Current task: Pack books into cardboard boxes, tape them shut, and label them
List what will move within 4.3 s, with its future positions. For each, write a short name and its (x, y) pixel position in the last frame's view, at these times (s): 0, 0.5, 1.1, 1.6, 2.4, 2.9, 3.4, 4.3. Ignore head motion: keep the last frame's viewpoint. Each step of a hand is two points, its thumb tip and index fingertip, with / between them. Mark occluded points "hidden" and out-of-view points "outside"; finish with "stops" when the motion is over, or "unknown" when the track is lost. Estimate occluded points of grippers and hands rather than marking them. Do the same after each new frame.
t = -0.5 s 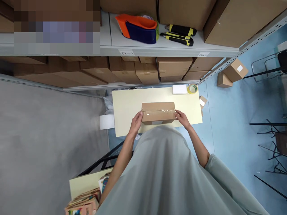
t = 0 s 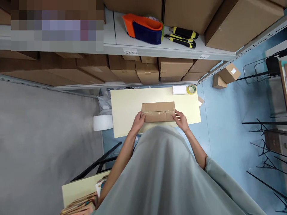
small taped cardboard box with white label: (158, 112) (154, 112) (165, 112) (186, 111) (217, 110) (215, 101) (212, 98) hidden
right hand: (172, 114)/(172, 110) (149, 123)/(148, 112) (177, 119)/(181, 110) (196, 115)/(194, 112) (219, 117)/(214, 117) (212, 111)/(209, 111) (209, 104)/(204, 104) (140, 146)/(140, 139)

